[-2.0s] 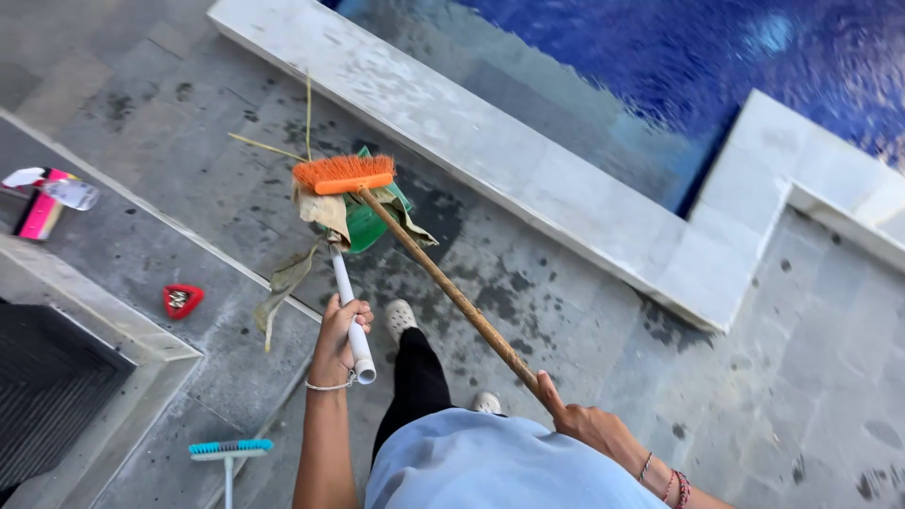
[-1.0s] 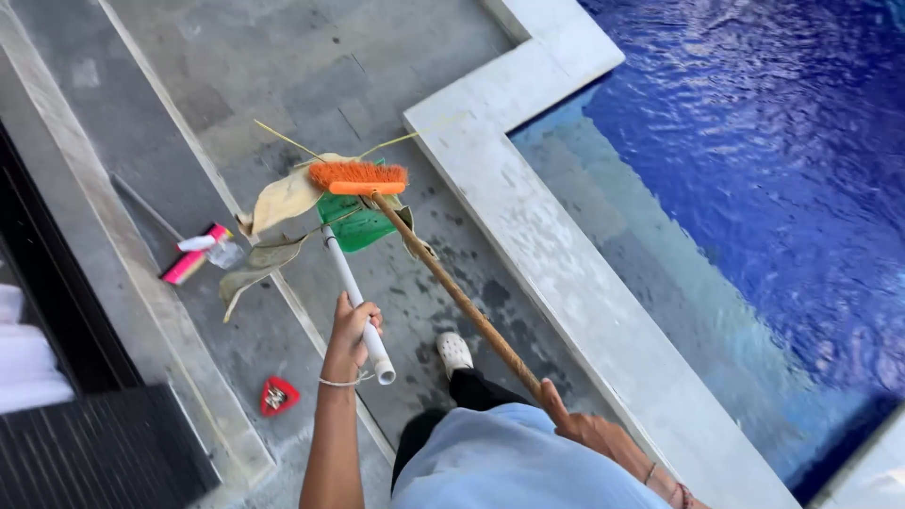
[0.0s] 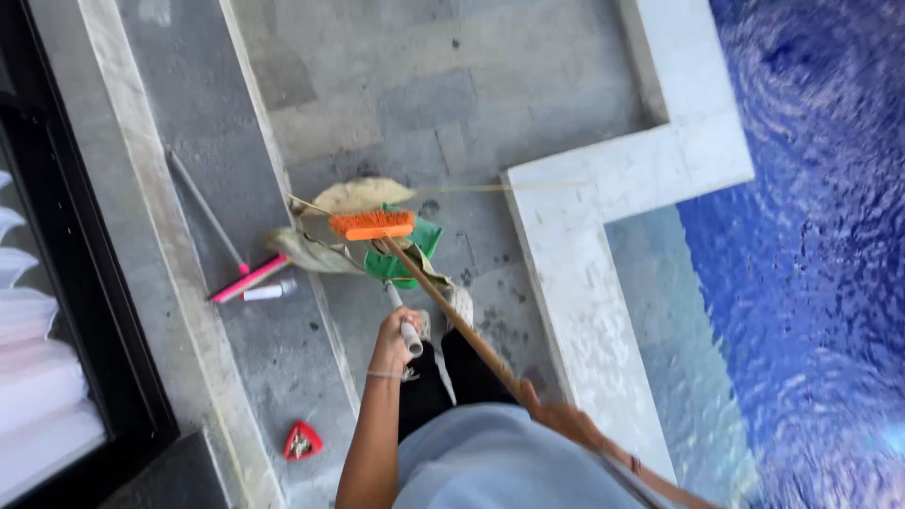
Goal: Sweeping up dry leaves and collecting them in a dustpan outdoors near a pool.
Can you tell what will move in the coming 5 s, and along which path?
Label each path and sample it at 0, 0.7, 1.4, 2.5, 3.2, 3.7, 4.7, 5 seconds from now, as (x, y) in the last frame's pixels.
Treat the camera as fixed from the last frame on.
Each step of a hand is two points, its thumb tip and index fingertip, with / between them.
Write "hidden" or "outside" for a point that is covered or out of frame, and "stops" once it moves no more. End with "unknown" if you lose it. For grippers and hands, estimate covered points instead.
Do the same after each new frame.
orange broom with wooden handle: (452, 314) (477, 239) (448, 329) (468, 69) outside outside outside outside
green dustpan with white handle: (396, 262) (387, 276) (383, 282) outside outside outside outside outside
bunch of long-stemmed dry leaves: (346, 202) (347, 217) (325, 240) outside outside outside outside outside
left hand: (409, 305)/(403, 312) (387, 302)/(384, 307) (396, 300)/(391, 303) (399, 37)/(393, 42) outside outside outside outside
right hand: (543, 413)/(530, 375) (510, 279)/(501, 245) (519, 405)/(510, 372) (542, 201)/(536, 156) outside outside outside outside

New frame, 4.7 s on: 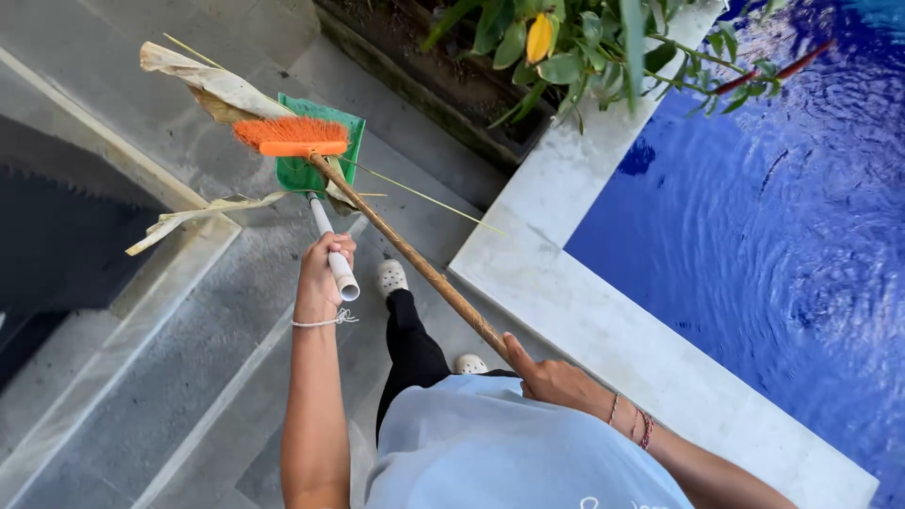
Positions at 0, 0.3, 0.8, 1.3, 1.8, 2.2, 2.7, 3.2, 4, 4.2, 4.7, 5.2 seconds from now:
orange broom with wooden handle: (413, 257) (340, 134) outside outside outside outside outside outside outside outside outside outside
green dustpan with white handle: (308, 170) (238, 51) outside outside outside outside outside outside outside outside outside outside
bunch of long-stemmed dry leaves: (229, 95) outside outside outside outside outside outside outside outside outside outside outside
left hand: (343, 236)/(340, 237) (281, 111)/(278, 117) outside outside outside outside outside outside outside outside outside outside
right hand: (529, 386)/(510, 336) (445, 248)/(433, 200) (362, 65)/(344, 21) outside outside outside outside outside outside outside outside outside

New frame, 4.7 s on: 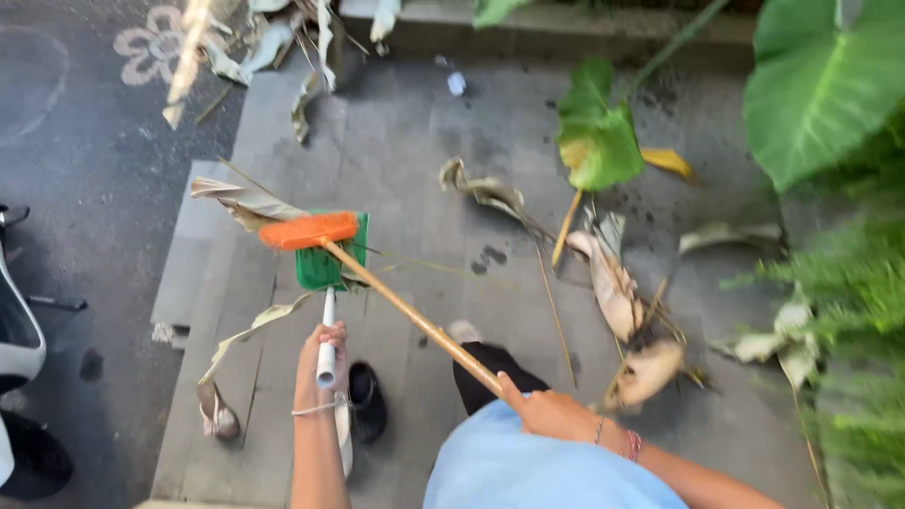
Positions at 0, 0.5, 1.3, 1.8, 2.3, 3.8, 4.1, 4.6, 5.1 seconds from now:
orange broom with wooden handle: (420, 321) (290, 103) outside outside outside outside outside outside outside
green dustpan with white handle: (330, 264) (212, 81) outside outside outside outside outside outside outside
bunch of long-stemmed dry leaves: (254, 208) outside outside outside outside outside outside outside hidden
left hand: (329, 322)/(337, 318) (228, 144)/(234, 144) outside outside outside outside outside outside outside
right hand: (527, 421)/(505, 367) (376, 179)/(362, 143) outside outside outside outside outside outside outside

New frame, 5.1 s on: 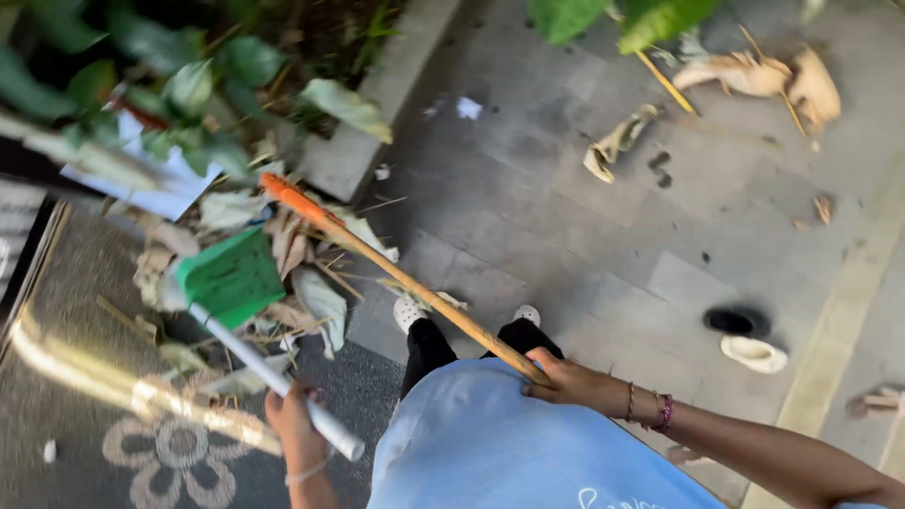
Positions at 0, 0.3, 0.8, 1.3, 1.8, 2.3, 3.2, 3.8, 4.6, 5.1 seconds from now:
orange broom with wooden handle: (431, 298) (570, 286) (802, 388) (868, 414) (840, 284) outside outside outside outside outside
green dustpan with white handle: (231, 280) (373, 266) (638, 233) (765, 227) (780, 196) (834, 185) (876, 165) (858, 100) (867, 99) (846, 73)
long pinkish-tan dry leaf: (735, 73) (735, 73) (735, 73) (735, 73) (735, 73) (735, 73) (735, 73) outside (687, 32) (687, 32)
tan dry leaf: (814, 88) (814, 88) (814, 88) (814, 88) (814, 88) (814, 88) (814, 88) outside outside (781, 27)
small brown leaf scrap: (823, 208) (823, 208) (823, 208) (823, 208) (823, 208) outside (649, 141) stops
left hand: (304, 382)/(295, 384) (401, 362)/(396, 365) (595, 281)/(584, 285) (719, 234)/(716, 234) (752, 215)/(746, 216) (814, 191)/(807, 192) (863, 181)/(858, 182) (858, 124)/(850, 124) (856, 109)/(853, 110) (842, 90)/(837, 89)
right hand: (523, 392)/(523, 368) (640, 395)/(630, 371) (778, 445)/(768, 435) (853, 427)/(852, 419) (849, 278)/(822, 289) outside outside outside outside outside

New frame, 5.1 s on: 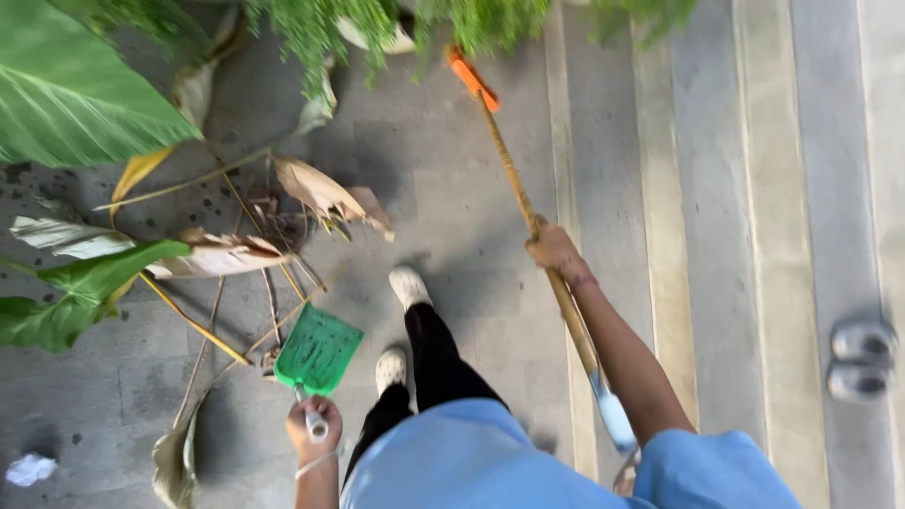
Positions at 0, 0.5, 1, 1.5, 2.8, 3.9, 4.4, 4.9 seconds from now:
orange broom with wooden handle: (534, 230) (461, 199) (457, 116) (454, 116) (381, 271) (341, 262) (244, 175) (169, 196)
green dustpan with white handle: (317, 352) (321, 270) (323, 234) (306, 259) (275, 374) (249, 391) (234, 386) (200, 384)
pale long-stemmed dry leaf: (318, 106) (295, 110) (264, 121) (264, 121) (225, 279) (208, 292) stops
folded gray-brown dry leaf: (195, 88) (195, 88) (195, 88) (195, 88) (195, 88) (195, 88) (195, 88) (155, 204)
yellow leaf: (139, 170) (139, 170) (139, 170) (139, 170) (139, 170) (139, 170) (139, 170) outside
left hand: (306, 399)/(302, 397) (327, 333)/(327, 335) (344, 309)/(344, 309) (348, 311)/(350, 311) (298, 389)/(296, 391) (284, 411)/(284, 415) (271, 409)/(272, 410) (250, 396)/(252, 398)
right hand: (530, 241)/(532, 225) (474, 220)/(465, 191) (451, 116)/(448, 99) (449, 123)/(454, 123) (470, 308)/(465, 291) (440, 317)/(425, 286) (249, 184)/(240, 174) (245, 209)/(229, 186)

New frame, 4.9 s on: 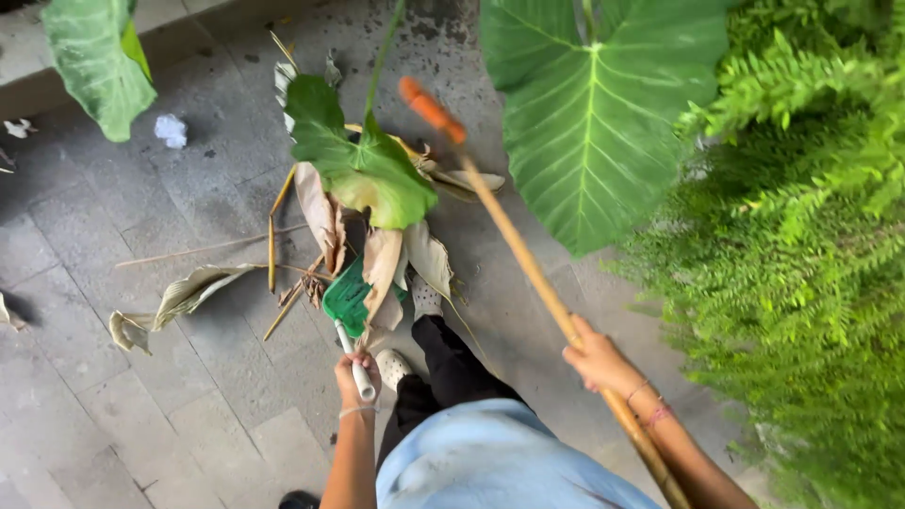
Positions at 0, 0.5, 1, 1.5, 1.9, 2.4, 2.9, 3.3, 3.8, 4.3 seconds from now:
orange broom with wooden handle: (537, 276) (499, 105) (368, 199) (333, 167) (367, 239) (254, 272) (222, 290) (151, 395) (203, 446) outside
green dustpan with white handle: (348, 301) (346, 301) (334, 316) (310, 305) (268, 339) (172, 385) (136, 421) (121, 432) (143, 421) (188, 472)
curled gray-green dry leaf: (191, 293) (191, 293) (191, 293) (191, 293) (191, 293) (191, 293) (191, 293) (191, 293) (105, 370) (214, 384)
yellow leaf: (407, 150) (390, 137) (390, 137) (390, 137) (390, 137) (390, 137) (390, 137) (390, 137) hidden hidden
ribbed gray dry leaf: (286, 91) (286, 91) (217, 146) (161, 240) (113, 256) (187, 267) (187, 267) (187, 267) (117, 341) (244, 411)
crumpled white paper: (170, 130) (170, 130) (170, 130) (170, 130) (148, 234) (201, 241) stops
left hand: (355, 350)/(354, 352) (358, 371)/(360, 371) (343, 369)/(344, 369) (335, 375)/(336, 375) (290, 418)/(290, 415) (193, 449)/(196, 449) (152, 477)/(154, 478) (134, 475)/(134, 477) (138, 477)/(139, 478) outside
right hand: (563, 354)/(565, 319) (489, 117)/(490, 118) (388, 217)/(380, 201) (330, 180)/(318, 157) (393, 251)/(370, 230) (290, 295)/(271, 257) (230, 301)/(233, 287) (198, 499)/(224, 445) (224, 470)/(231, 474) outside

